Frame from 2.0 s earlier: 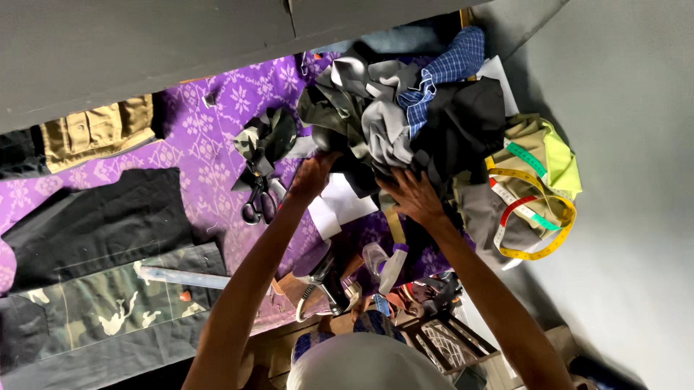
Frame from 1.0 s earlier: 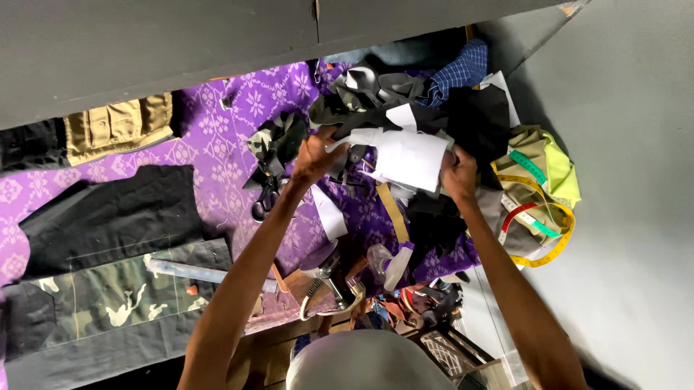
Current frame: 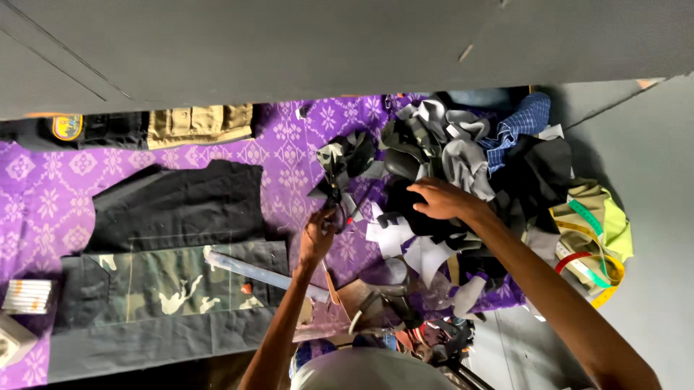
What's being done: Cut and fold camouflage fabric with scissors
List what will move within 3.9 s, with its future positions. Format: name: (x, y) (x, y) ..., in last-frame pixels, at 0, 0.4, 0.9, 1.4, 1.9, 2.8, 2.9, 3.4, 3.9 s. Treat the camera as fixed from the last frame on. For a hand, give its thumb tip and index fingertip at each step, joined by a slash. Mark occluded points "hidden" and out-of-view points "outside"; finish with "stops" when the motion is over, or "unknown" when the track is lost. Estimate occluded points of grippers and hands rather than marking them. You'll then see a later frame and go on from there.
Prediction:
camouflage fabric piece: (407, 146) (404, 143) (337, 203) (286, 233) (190, 278) (154, 332) (148, 329) (164, 294) (154, 296)
long translucent ruler: (266, 275) (266, 275) (266, 275) (266, 275) (266, 275) (266, 275) (266, 275) (220, 316) (1, 358)
left hand: (330, 227)/(333, 209) (316, 222)/(316, 207) (274, 200)/(303, 213) (178, 251)/(211, 235) (14, 336)/(26, 296) outside outside (122, 318)/(72, 288) (96, 323)/(104, 319)
right hand: (413, 204)/(409, 190) (394, 172)/(409, 156) (287, 242)/(280, 226) (297, 254)/(292, 224) (252, 290)/(237, 276) (237, 276)/(246, 283) (223, 280)/(233, 286) (180, 319)/(187, 293) (178, 289)/(189, 278)

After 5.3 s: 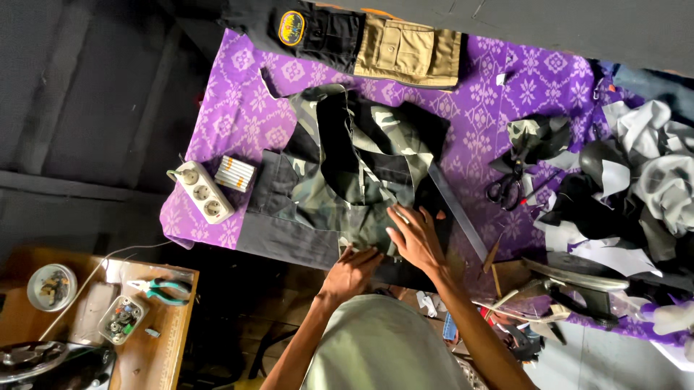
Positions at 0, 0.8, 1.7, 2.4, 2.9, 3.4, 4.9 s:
camouflage fabric piece: (358, 173) (358, 170) (380, 188) (383, 184) (393, 185) (400, 179) (381, 183)
black-handled scissors: (509, 183) (509, 183) (509, 183) (509, 183) (509, 183) (515, 189) (472, 231)
left hand: (370, 270)/(382, 256) (351, 230)/(342, 224) (347, 195)/(324, 186) (336, 199)/(332, 182) (344, 189)/(328, 161) (414, 247)/(415, 216) (372, 228)/(376, 205)
right hand: (387, 228)/(387, 207) (364, 228)/(372, 198) (414, 245)/(441, 244) (389, 234)/(398, 211) (393, 247)/(399, 230) (511, 195)/(537, 195) (469, 241)/(467, 235)

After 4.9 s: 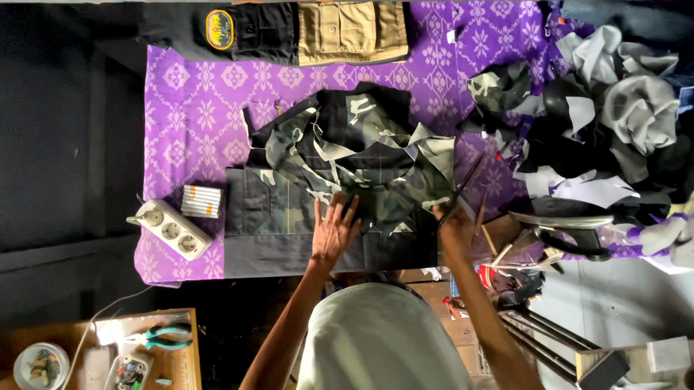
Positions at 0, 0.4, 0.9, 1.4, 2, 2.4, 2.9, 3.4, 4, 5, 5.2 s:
camouflage fabric piece: (358, 173) (354, 174) (363, 171) (362, 174) (361, 172) (362, 174) (358, 174) (357, 176) (358, 179) (345, 172) (345, 167)
black-handled scissors: (458, 195) (393, 242) (377, 256) (379, 251) (378, 248) (377, 248) (403, 250) (415, 250) (404, 228) (392, 201) (407, 192)
left hand: (359, 221)/(358, 196) (369, 226)/(377, 203) (379, 217)/(380, 190) (373, 224)/(367, 197) (371, 226)/(366, 199) (372, 227)/(367, 199) (362, 230)/(368, 207) (371, 249)/(372, 230) (360, 230)/(359, 221) (358, 213)/(354, 216) (368, 208)/(366, 206)
right hand: (458, 207)/(454, 202) (377, 264)/(387, 245) (367, 283)/(376, 262) (378, 270)/(382, 250) (371, 273)/(384, 251) (369, 273)/(381, 252) (408, 279)/(408, 251) (431, 271)/(416, 246) (400, 264)/(400, 234) (379, 223)/(393, 207) (388, 214)/(402, 196)

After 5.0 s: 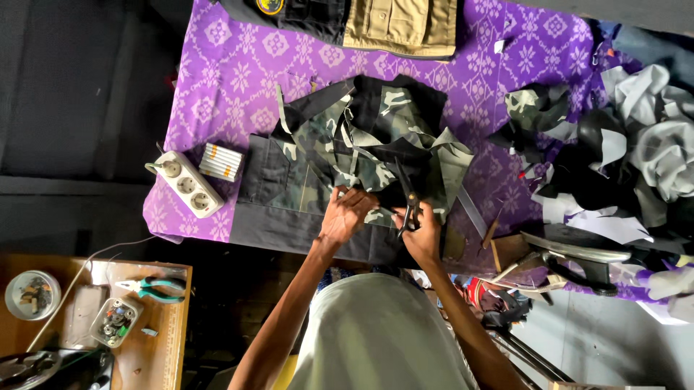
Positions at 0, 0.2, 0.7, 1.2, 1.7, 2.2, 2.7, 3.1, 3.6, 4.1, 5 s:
camouflage fabric piece: (371, 160) (372, 155) (376, 154) (382, 159) (390, 161) (403, 165) (393, 167) (369, 183) (368, 179) (372, 172) (377, 179)
black-handled scissors: (411, 198) (430, 191) (432, 166) (444, 163) (468, 168) (509, 175) (484, 159) (409, 208) (416, 195) (431, 153) (434, 234)
left hand: (377, 203)/(371, 205) (388, 199)/(386, 197) (400, 192)/(402, 185) (402, 197)/(404, 188) (384, 201)/(382, 183) (358, 184)/(361, 172) (310, 163)/(315, 166) (282, 208)/(294, 184) (304, 218)/(311, 198) (306, 199)/(315, 179) (383, 246)/(379, 219)
right hand: (393, 217)/(410, 204) (406, 210)/(423, 194) (415, 198)/(429, 178) (429, 193)/(441, 176) (449, 196)/(461, 178) (479, 198)/(495, 182) (457, 183)/(473, 168) (401, 233)/(411, 212) (410, 217)/(426, 194) (434, 174)/(444, 154) (449, 254)/(436, 230)

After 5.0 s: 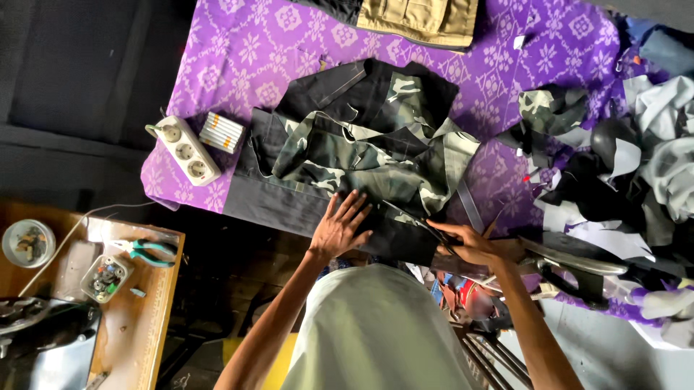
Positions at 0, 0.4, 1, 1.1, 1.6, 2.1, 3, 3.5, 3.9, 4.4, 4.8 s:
black-handled scissors: (426, 226) (428, 225) (427, 221) (425, 220) (415, 215) (400, 208) (388, 201) (375, 175) (405, 151) (380, 200) (367, 201)
left hand: (372, 232)/(372, 205) (382, 238)/(380, 208) (383, 237)/(381, 208) (383, 236)/(382, 208) (383, 238)/(383, 209) (382, 239)/(385, 212) (382, 238)/(385, 212) (382, 241)/(384, 213) (386, 247)/(398, 232) (331, 199)/(307, 172) (331, 197)/(306, 170)
right hand: (439, 249)/(429, 223) (437, 245)/(426, 218) (436, 237)/(423, 214) (436, 238)/(424, 214) (427, 233)/(412, 209) (416, 230)/(404, 206) (393, 217)/(378, 191) (377, 211)/(382, 173) (419, 181)/(419, 152) (392, 221)/(383, 193) (376, 222)/(364, 195)

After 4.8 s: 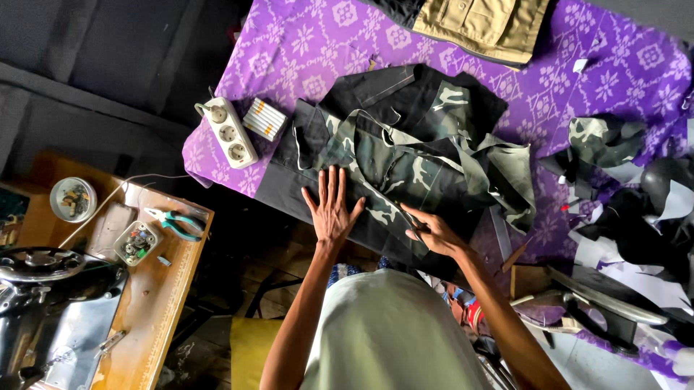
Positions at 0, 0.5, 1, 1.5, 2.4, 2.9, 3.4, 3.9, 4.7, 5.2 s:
camouflage fabric piece: (418, 169) (418, 166) (418, 162) (417, 160) (415, 159) (417, 163) (417, 163) (417, 163) (482, 166) (505, 166)
black-handled scissors: (399, 209) (389, 201) (369, 188) (358, 178) (352, 172) (343, 203) (334, 192) (394, 171) (496, 207) (533, 224)
right hand: (406, 231)/(397, 203) (394, 223)/(387, 197) (377, 209)/(367, 182) (367, 202)/(359, 175) (360, 200)/(355, 172) (354, 223)/(347, 204) (349, 214)/(340, 194) (379, 197)/(401, 177) (469, 217)/(492, 208) (502, 229)/(528, 224)

